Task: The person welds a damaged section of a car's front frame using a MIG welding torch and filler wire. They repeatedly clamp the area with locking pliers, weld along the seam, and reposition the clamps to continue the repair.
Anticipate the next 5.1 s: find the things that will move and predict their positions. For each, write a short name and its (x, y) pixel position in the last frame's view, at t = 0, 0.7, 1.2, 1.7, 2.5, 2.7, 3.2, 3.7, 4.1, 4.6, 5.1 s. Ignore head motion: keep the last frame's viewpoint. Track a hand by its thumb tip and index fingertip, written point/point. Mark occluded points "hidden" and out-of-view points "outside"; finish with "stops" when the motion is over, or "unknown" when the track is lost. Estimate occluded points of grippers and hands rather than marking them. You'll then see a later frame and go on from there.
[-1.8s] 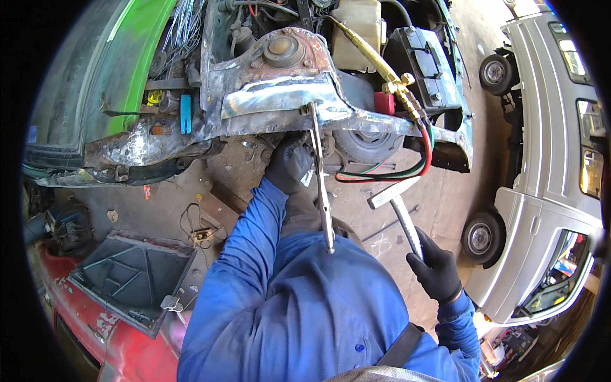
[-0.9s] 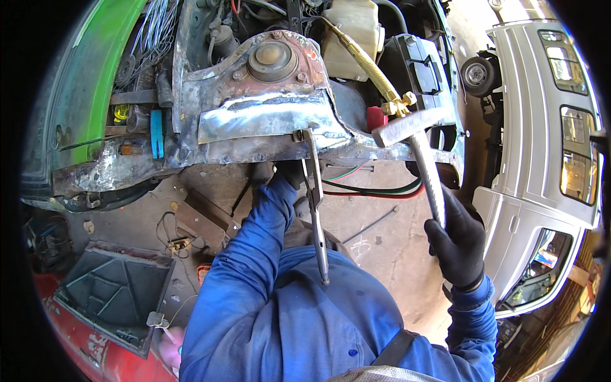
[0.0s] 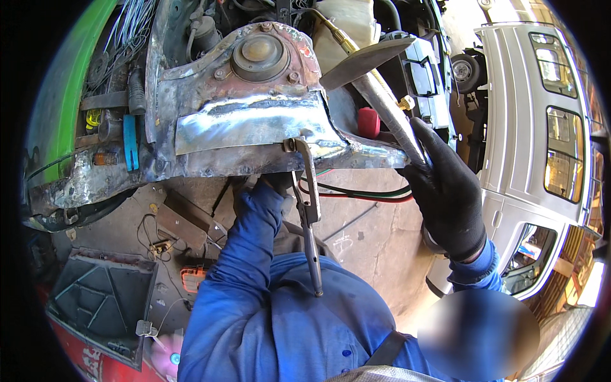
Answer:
metal-handled hammer: (384, 103) (376, 106) (356, 115) (362, 112) (402, 184) (412, 169) (156, 21) (118, 41) (143, 79) stops
rectangular steel block: hidden hidden hidden hidden (219, 242) (206, 239) (162, 231) (145, 221) (117, 180) (109, 165) (110, 170)
brass welding torch with hoses: (374, 74) (374, 74) (374, 74) (374, 74) (374, 74) (374, 74) (374, 74) (374, 74) (374, 74) (374, 74) (388, 96)
left hand: (307, 154)/(295, 131) (313, 140)/(309, 123) (312, 136)/(307, 120) (311, 136)/(308, 121) (239, 241)/(232, 239) (226, 239)/(216, 234) (183, 236)/(173, 225) (169, 232)/(160, 228) (129, 192)/(115, 181) (119, 175)/(102, 152) (119, 202)/(94, 183)
right hand: (411, 173)/(415, 124) (404, 171)/(406, 123) (390, 172)/(381, 126) (396, 171)/(391, 127) (408, 233)/(415, 203) (418, 224)/(428, 190) (233, 20)/(219, 10) (157, 25)/(162, 17) (292, 31)/outside (403, 196)/(436, 167) (395, 134)/(429, 103)

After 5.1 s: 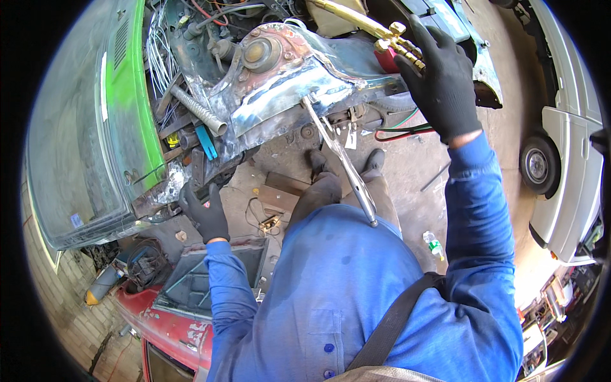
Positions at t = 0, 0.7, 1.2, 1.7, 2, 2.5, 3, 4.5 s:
locking C-clamp pliers: (341, 158) (341, 158) (351, 149) (358, 152) (356, 152) (347, 155) (338, 158) (309, 162)
brass welding torch with hoses: (377, 32) (374, 29) (373, 45) stops
left hand: (212, 186)/(188, 179) (238, 206)/(222, 196) (316, 201)/(312, 173) (372, 182)/(372, 158) (373, 187)/(378, 165) (369, 187)/(377, 176) (366, 194)/(367, 171) (328, 195)/(330, 160)
right hand: (401, 60)/(412, 20) (400, 52)/(399, 14) (364, 202)/(371, 166) (374, 206)/(382, 196) (372, 210)/(379, 206) (366, 210)/(371, 202) (355, 212)/(358, 171) (326, 211)/(326, 165)

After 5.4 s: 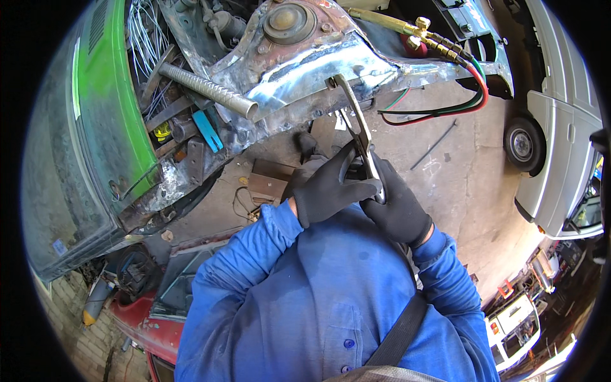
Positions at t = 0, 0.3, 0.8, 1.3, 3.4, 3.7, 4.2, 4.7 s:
locking C-clamp pliers: (363, 143) (374, 145) (383, 136) (380, 127) (408, 176) (399, 165) (377, 158) (376, 162)
left hand: (376, 188)/(371, 143) (376, 199)/(369, 146) (341, 149)/(348, 136) (307, 103)/(312, 80) (315, 93)/(306, 80) (315, 98)/(303, 86) (312, 113)/(308, 98) (311, 117)/(314, 100)
right hand: (366, 203)/(365, 153) (375, 208)/(367, 163) (379, 199)/(375, 168) (379, 186)/(376, 163) (429, 224)/(415, 196) (418, 216)/(406, 171) (385, 214)/(382, 164) (378, 219)/(379, 171)

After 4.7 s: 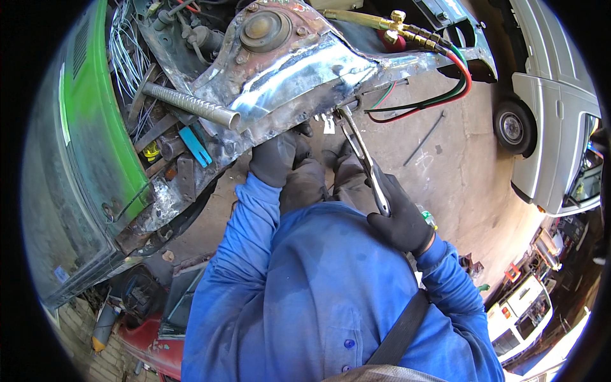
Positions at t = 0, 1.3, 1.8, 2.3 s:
locking C-clamp pliers: (366, 160) (367, 161) (366, 160) (458, 146)
left hand: (296, 122)/(297, 106) (279, 104)/(288, 83) (294, 122)/(283, 95) (284, 108)/(287, 86)
right hand: (374, 218)/(370, 169) (375, 216)/(367, 170) (378, 221)/(369, 173) (452, 204)/(463, 151)

